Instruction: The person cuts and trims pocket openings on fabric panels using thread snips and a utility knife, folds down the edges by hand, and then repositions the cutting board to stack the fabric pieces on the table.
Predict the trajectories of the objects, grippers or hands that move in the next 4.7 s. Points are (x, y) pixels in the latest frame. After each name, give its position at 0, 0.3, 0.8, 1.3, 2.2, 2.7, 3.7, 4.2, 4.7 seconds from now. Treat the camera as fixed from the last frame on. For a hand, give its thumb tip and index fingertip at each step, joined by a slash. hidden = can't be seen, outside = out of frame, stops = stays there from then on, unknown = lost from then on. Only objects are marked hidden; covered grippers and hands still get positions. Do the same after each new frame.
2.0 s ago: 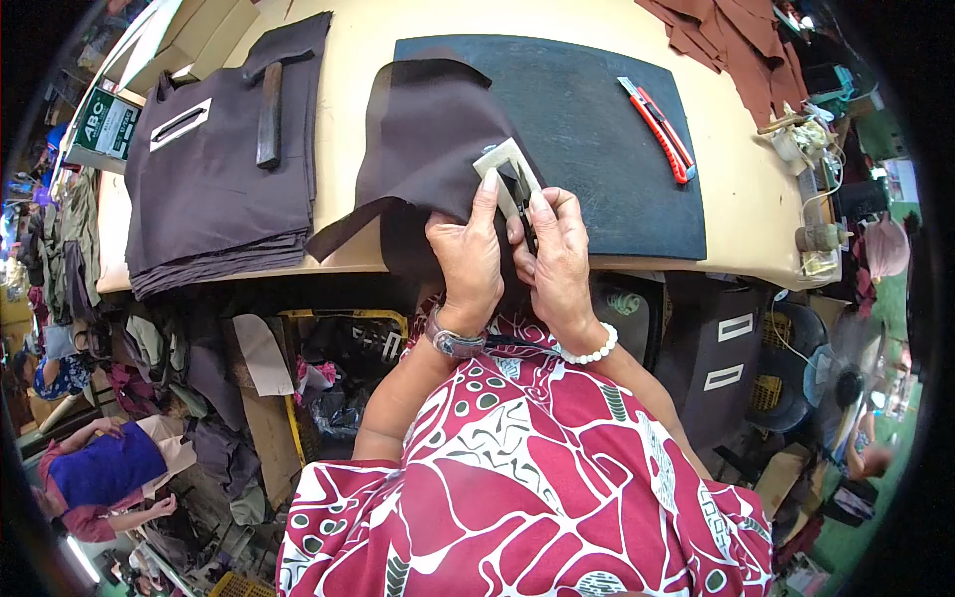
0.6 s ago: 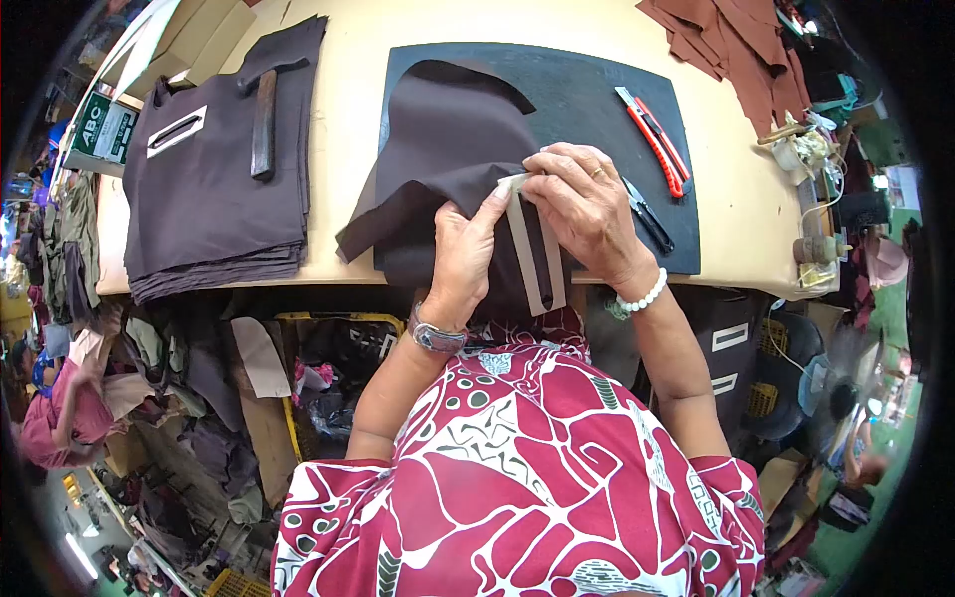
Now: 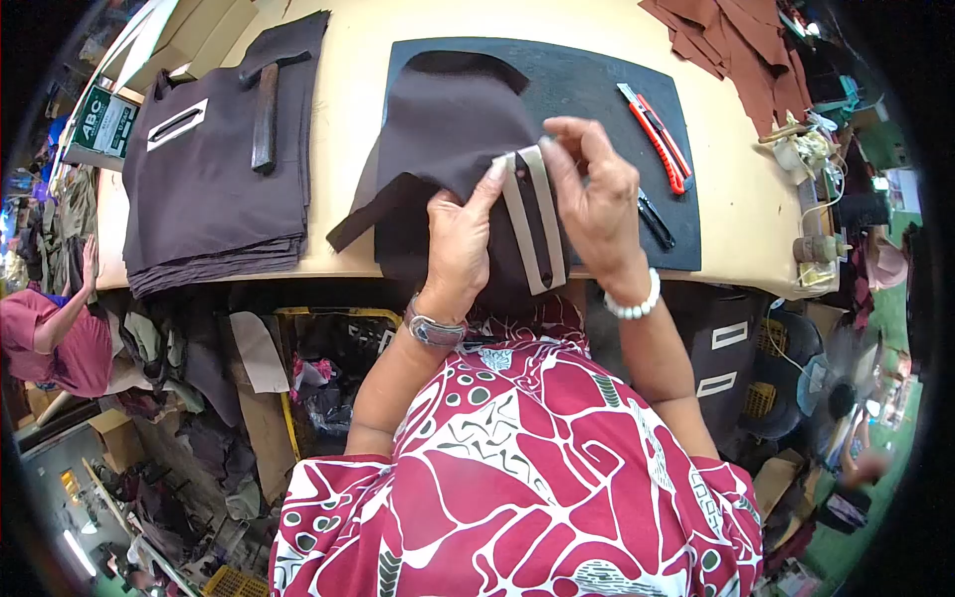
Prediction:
dark brown fabric panel with pocket opening: (455, 172) (462, 162) (417, 195) (423, 206) (447, 218) (438, 222) (336, 100) (530, 108) (526, 140)
left hand: (499, 164)/(506, 156) (452, 136)/(458, 126) (392, 178)/(390, 161) (522, 218)/(524, 204) (479, 228)/(480, 218) (437, 226)/(423, 211) (438, 110)/(381, 64) (496, 161)/(532, 132) (523, 191)/(523, 169)
right hand: (541, 153)/(548, 138) (546, 231)/(553, 184) (506, 228)/(507, 176) (556, 224)/(546, 178) (514, 215)/(529, 159) (484, 213)/(500, 155) outside (746, 154)/(762, 153) (552, 189)/(544, 165)

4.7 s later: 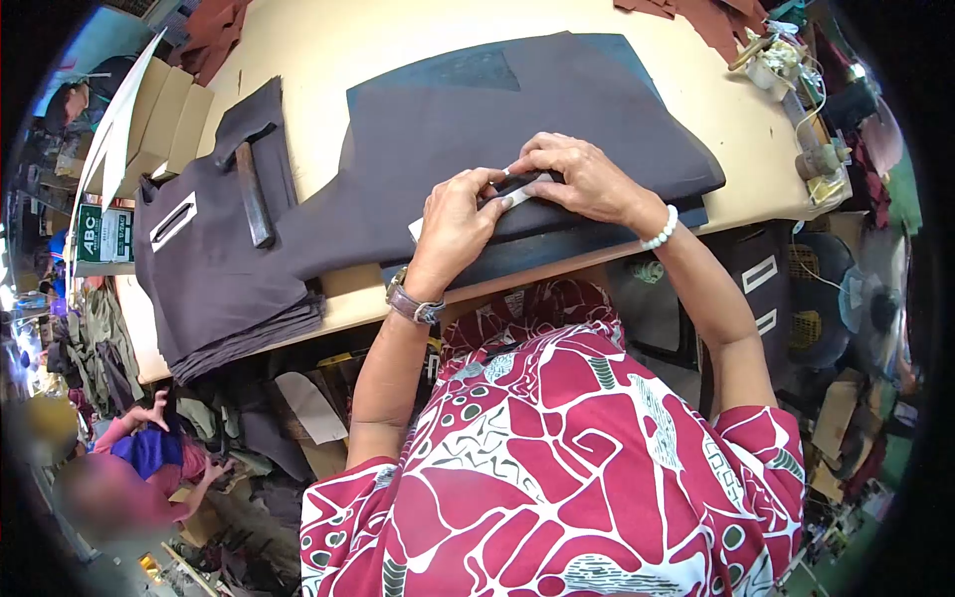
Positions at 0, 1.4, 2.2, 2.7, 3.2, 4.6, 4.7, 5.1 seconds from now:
dark brown fabric panel with pocket opening: (492, 149) (466, 186) (446, 174) (325, 244) (271, 208) (171, 203) (173, 230) (200, 253)
left hand: (504, 200)/(499, 178) (430, 265)/(422, 259) (377, 123)/(345, 121) (195, 240)/(191, 234) (135, 209)/(138, 211) (104, 244)/(99, 221) (105, 277)/(101, 257) (144, 318)/(139, 303)
right hand: (532, 189)/(517, 168) (511, 191)/(510, 143) (439, 104)/(446, 77) (440, 133)/(440, 123) outside (307, 145)/(301, 102) (296, 186)/(285, 151) (302, 263)/(299, 235)

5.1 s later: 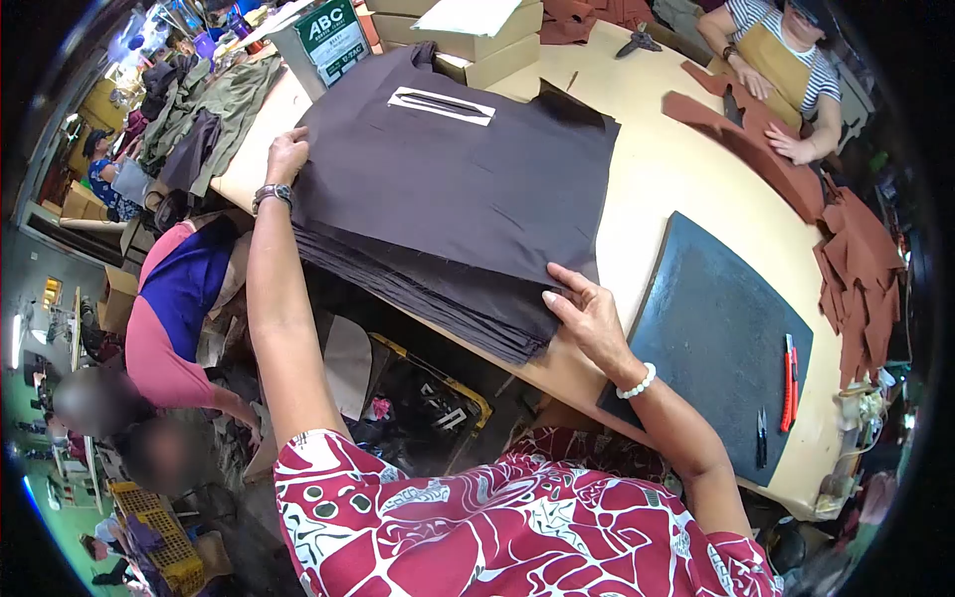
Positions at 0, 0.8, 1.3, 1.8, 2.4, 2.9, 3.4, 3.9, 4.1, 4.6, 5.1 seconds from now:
dark brown fabric panel with pocket opening: (455, 179) (473, 197) (482, 196) (452, 192) (461, 190) stops
dark brown fabric panel with pocket opening: (721, 575) (721, 575) (721, 575) (721, 575) (721, 575) (721, 575) (721, 575) (721, 575) (705, 574) outside (685, 566)
hammer: hidden hidden hidden (587, 206) (599, 211) (657, 253) stops
left hand: (298, 147)/(304, 130) (491, 114)/(451, 96) (500, 138)/(477, 110) (560, 169)/(556, 133) (575, 295)/(576, 246) (573, 374)/(547, 330) (742, 451)/(772, 415) (736, 425)/(755, 389) (735, 418)/(754, 384) (734, 430)/(755, 396) (693, 526)/(697, 510)
right hand: (546, 295)/(549, 266) (595, 295)/(586, 245) (608, 190)/(610, 172) (572, 201)/(596, 170) (581, 210)/(581, 172) (607, 477)/(593, 444) (691, 537)/(691, 535) (708, 541)/(720, 528) (702, 543)/(708, 538) outside (723, 521)/(732, 502)

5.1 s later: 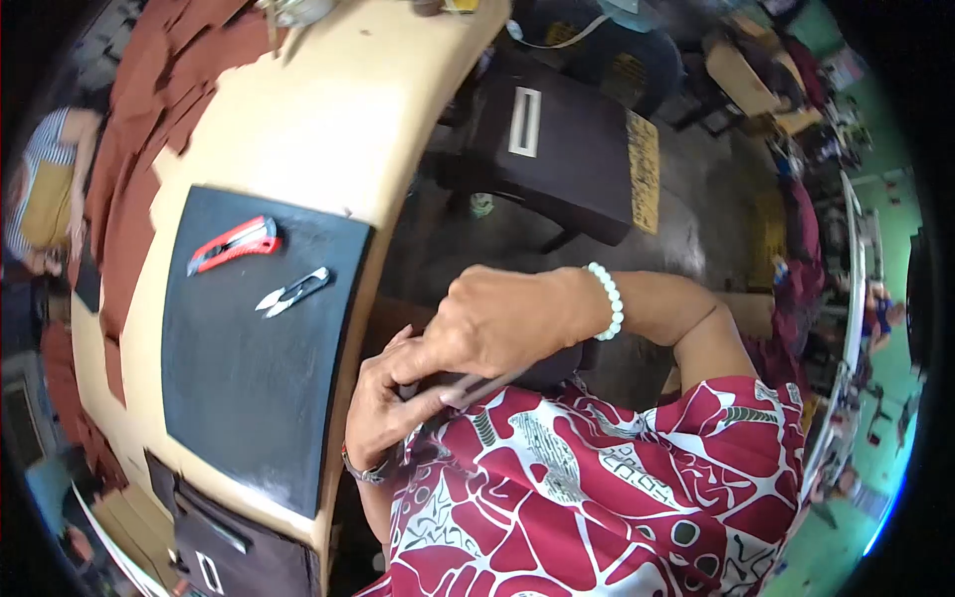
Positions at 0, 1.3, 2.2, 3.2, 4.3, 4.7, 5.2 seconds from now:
dark brown fabric panel with pocket opening: (537, 373) (271, 427) stops
black thread snips: (294, 291) (280, 320) (299, 331) (307, 335) stops
red utility knife: (234, 245) (234, 245) (234, 245) (224, 412) (214, 415) (250, 414) (225, 256)
left hand: (455, 404)/(446, 353) (347, 392)/(281, 381) (394, 307)/(330, 286) (272, 403)/(207, 420) (273, 399)/(205, 417) (274, 398)/(207, 416) (225, 462)/(204, 487)
right hand: (442, 372)/(406, 367) (297, 287)/(296, 269) (322, 291)/(308, 285) (242, 408)/(207, 410) (222, 414)/(207, 413) (271, 411)/(237, 415) (219, 267)/(232, 250)

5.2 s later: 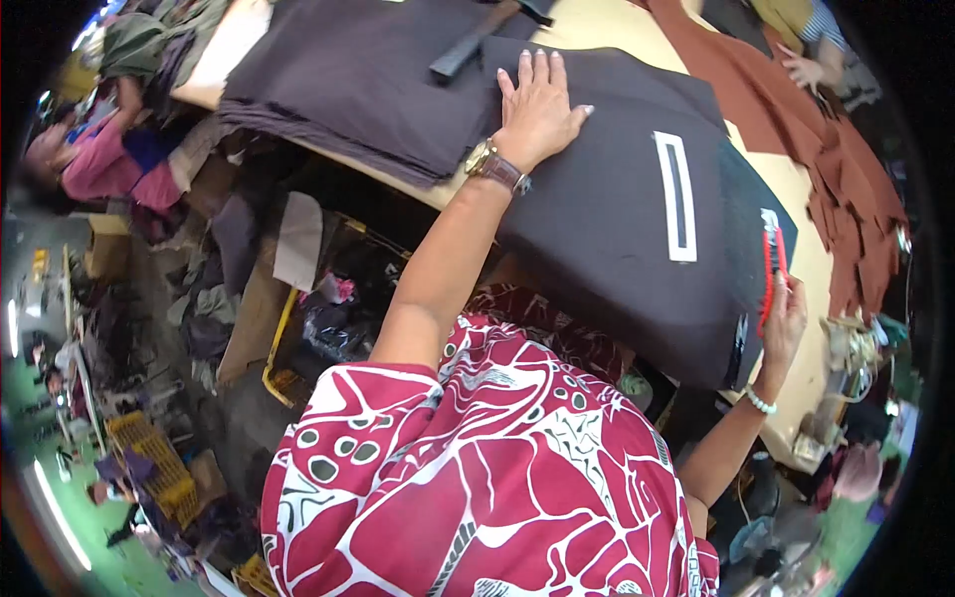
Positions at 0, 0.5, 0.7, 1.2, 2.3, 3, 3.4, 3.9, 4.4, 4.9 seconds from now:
dark brown fabric panel with pocket opening: (619, 201) (625, 205) (633, 217) (637, 228) (656, 222) (658, 209) (686, 235) (687, 241) (680, 252) (667, 265)
black thread snips: (740, 336) (748, 323) (748, 328) (711, 251) (735, 250) (723, 253) (719, 280) (736, 291) (758, 320) (767, 288)
left hand: (588, 111)/(559, 57) (591, 54)/(584, 66) (617, 130)/(593, 122) (644, 159)/(632, 164) (687, 197)/(682, 174) (676, 181)/(677, 178) (702, 208)/(697, 212) (714, 234)/(710, 239) (711, 229)/(713, 220) (716, 255)/(724, 242)
right hand: (780, 274)/(772, 276) (742, 324)/(755, 321) (736, 327)/(742, 323) (709, 217)/(689, 205) (720, 228)/(711, 231) (707, 240)/(698, 248) (710, 263)/(698, 269) (722, 274)/(714, 280) (734, 297)/(732, 288) (729, 261)/(741, 254)

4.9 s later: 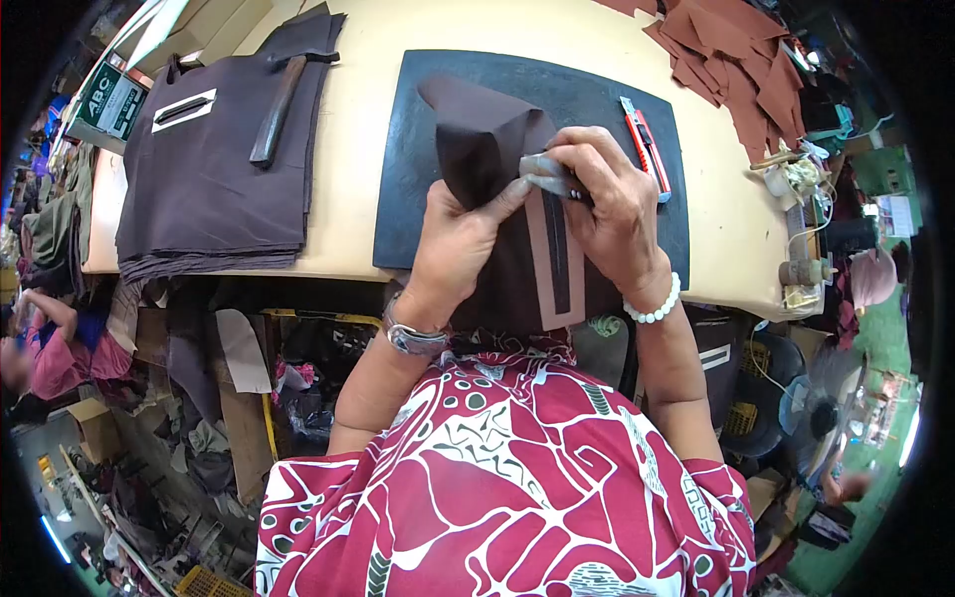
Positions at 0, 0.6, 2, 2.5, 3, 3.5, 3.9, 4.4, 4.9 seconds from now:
dark brown fabric panel with pocket opening: (515, 216) (489, 204) (452, 186) (483, 170) (474, 179) (474, 169) (497, 172) (508, 157) (521, 159)
black thread snips: (563, 187) (589, 248) hidden (546, 226) (541, 222) (535, 241) (544, 251) (560, 227) (655, 217)
left hand: (527, 183)/(533, 165) (486, 148)/(483, 128) (503, 127)/(500, 122) (514, 164)/(514, 157) (509, 184)/(512, 181) (504, 176)/(508, 176) (532, 205)/(535, 205) (552, 199)/(545, 183) (545, 175)/(541, 161)
right hand: (556, 179)/(558, 165) (552, 267)/(548, 244) (607, 199)/(586, 181) (557, 213)/(549, 213) (547, 211)/(548, 208) (550, 228)/(543, 227) (567, 229)/(557, 230) (570, 222)/(573, 221) (654, 229)/(660, 222)

